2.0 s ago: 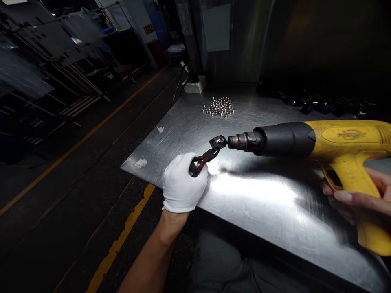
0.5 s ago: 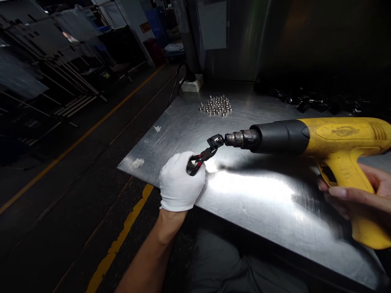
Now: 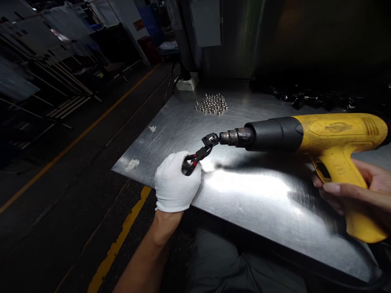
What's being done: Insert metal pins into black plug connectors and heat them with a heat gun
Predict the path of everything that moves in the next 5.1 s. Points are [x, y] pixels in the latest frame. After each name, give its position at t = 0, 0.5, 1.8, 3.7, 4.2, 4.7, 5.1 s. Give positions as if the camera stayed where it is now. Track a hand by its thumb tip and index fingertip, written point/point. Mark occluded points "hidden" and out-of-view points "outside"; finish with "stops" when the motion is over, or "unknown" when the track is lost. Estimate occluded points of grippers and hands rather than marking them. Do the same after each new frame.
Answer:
yellow heat gun: [324, 137] [324, 136] [178, 140] [166, 132] stops
black and red pliers: [195, 158] [195, 158] [131, 201] [253, 170] [250, 163] [253, 165] [255, 167]
black plug connector: [210, 140] [210, 140] [142, 170] [275, 160] [269, 156] [272, 159] [274, 161]
metal hex key: hidden hidden hidden hidden [317, 162] [312, 165] [308, 168]
left hand: [192, 163]/[193, 162] [193, 163]/[192, 162] [139, 198]/[149, 204] [256, 175]/[247, 170] [260, 171]/[244, 166] [263, 172]/[244, 165] [263, 175]/[242, 164]
right hand: [321, 185]/[320, 181] [323, 186]/[320, 181] [184, 158]/[190, 158] unknown

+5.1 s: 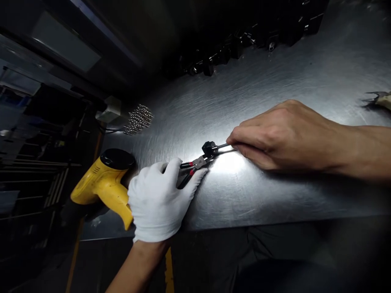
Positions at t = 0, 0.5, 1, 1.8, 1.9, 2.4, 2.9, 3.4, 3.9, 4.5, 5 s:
black and red pliers: [192, 167] [192, 165] [195, 165] [198, 168] [198, 167] [197, 168] [199, 169] [199, 170] [201, 171] [200, 168] [201, 162]
black plug connector: [209, 149] [208, 149] [210, 148] [210, 147] [211, 146] [214, 151] [217, 155] [218, 156] [221, 157] [218, 151] [216, 146]
metal hex key: [226, 145] [225, 145] [227, 147] [227, 147] [228, 146] [232, 148] [235, 148] [234, 148] [237, 150] [240, 147] [237, 142]
left hand: [201, 172]/[179, 172] [199, 171]/[180, 175] [202, 171]/[186, 179] [207, 169]/[190, 182] [207, 170]/[190, 183] [205, 174]/[188, 177] [205, 175]/[188, 178] [207, 177]/[189, 177] [208, 178]/[190, 178] [207, 172]/[189, 177] [209, 168]/[190, 177]
right hand: [240, 143]/[236, 146] [239, 144]/[244, 149] [242, 148]/[246, 155] [240, 151]/[256, 163] [242, 150]/[254, 161] [245, 146]/[251, 150] [247, 147]/[252, 152] [245, 148]/[244, 148] [247, 150]/[245, 148] [253, 151]/[250, 151] [249, 146]/[254, 148]

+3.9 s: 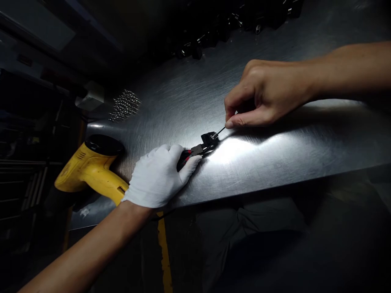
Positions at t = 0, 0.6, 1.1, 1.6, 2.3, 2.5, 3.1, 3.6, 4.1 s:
black and red pliers: [190, 153] [189, 150] [190, 145] [192, 144] [193, 146] [191, 146] [316, 179] outside [283, 212]
black plug connector: [210, 140] [207, 133] [204, 128] [204, 126] [205, 127] [204, 127] hidden hidden hidden
metal hex key: [223, 129] [226, 126] [223, 122] [224, 120] [227, 118] [228, 115] [251, 30] [386, 14] [251, 89]
small metal insert: hidden [212, 129] [210, 123] [210, 121] [220, 96] stops
left hand: [197, 158]/[180, 161] [196, 153]/[179, 160] [198, 148]/[179, 159] [201, 147]/[182, 159] [201, 147]/[184, 161] [199, 150]/[185, 161] unknown
right hand: [232, 128]/[230, 127] [237, 128]/[235, 130] [234, 124]/[239, 127] [235, 123]/[240, 127] [234, 117]/[236, 118] [237, 117]/[239, 118] [283, 26]/[273, 35] unknown

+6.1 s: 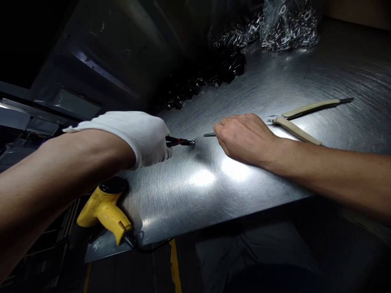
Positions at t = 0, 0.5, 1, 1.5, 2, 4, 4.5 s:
black and red pliers: hidden [182, 141] [182, 141] [161, 211] [179, 236] [175, 235] [174, 236]
metal hex key: [211, 135] [212, 134] [212, 135] [229, 135] stops
small metal insert: [193, 143] [194, 143] [191, 143] [174, 177] [187, 201] stops
cream-handled cutters: [299, 120] [299, 120] [299, 120] [290, 126] [178, 219] hidden [165, 215]
right hand: [223, 133]/[225, 139] [221, 132]/[225, 138] [214, 136]/[221, 136] [292, 138]/[290, 113] [177, 228]/[200, 216] unknown

